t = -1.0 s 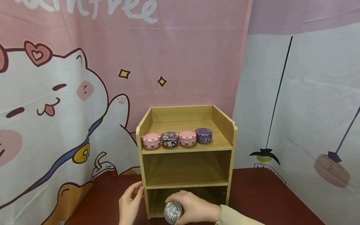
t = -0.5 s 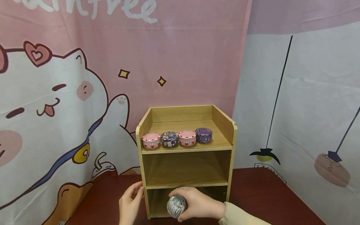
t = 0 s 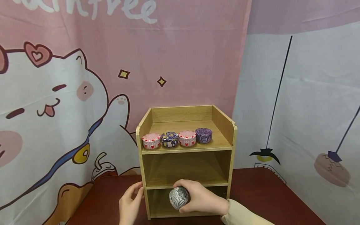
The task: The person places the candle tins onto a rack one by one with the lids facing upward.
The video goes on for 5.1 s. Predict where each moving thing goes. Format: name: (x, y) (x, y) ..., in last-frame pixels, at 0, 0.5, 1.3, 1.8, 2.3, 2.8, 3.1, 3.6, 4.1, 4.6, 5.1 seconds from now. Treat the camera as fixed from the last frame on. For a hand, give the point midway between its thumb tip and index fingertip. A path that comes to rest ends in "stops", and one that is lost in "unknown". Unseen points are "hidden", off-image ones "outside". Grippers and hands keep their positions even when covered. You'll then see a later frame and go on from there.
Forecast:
grey and white patterned candle tin: (179, 198) (181, 192) (184, 184) (185, 180) (189, 176) (190, 173) (191, 171) (192, 169) (194, 166) (202, 161) (210, 157)
right hand: (180, 201) (181, 193) (184, 186) (186, 181) (189, 177) (191, 174) (193, 172) (195, 169) (198, 166) (206, 161) (216, 156)

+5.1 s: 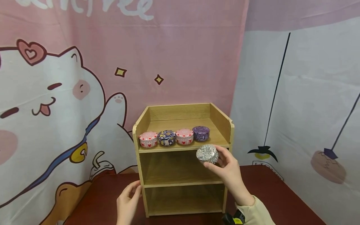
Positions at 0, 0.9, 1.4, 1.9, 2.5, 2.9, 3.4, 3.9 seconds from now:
grey and white patterned candle tin: (207, 155) (219, 143) (220, 141) (218, 138) stops
right hand: (213, 154) (224, 143) (226, 141) (228, 140) (228, 139) (228, 139) (228, 139) (231, 141)

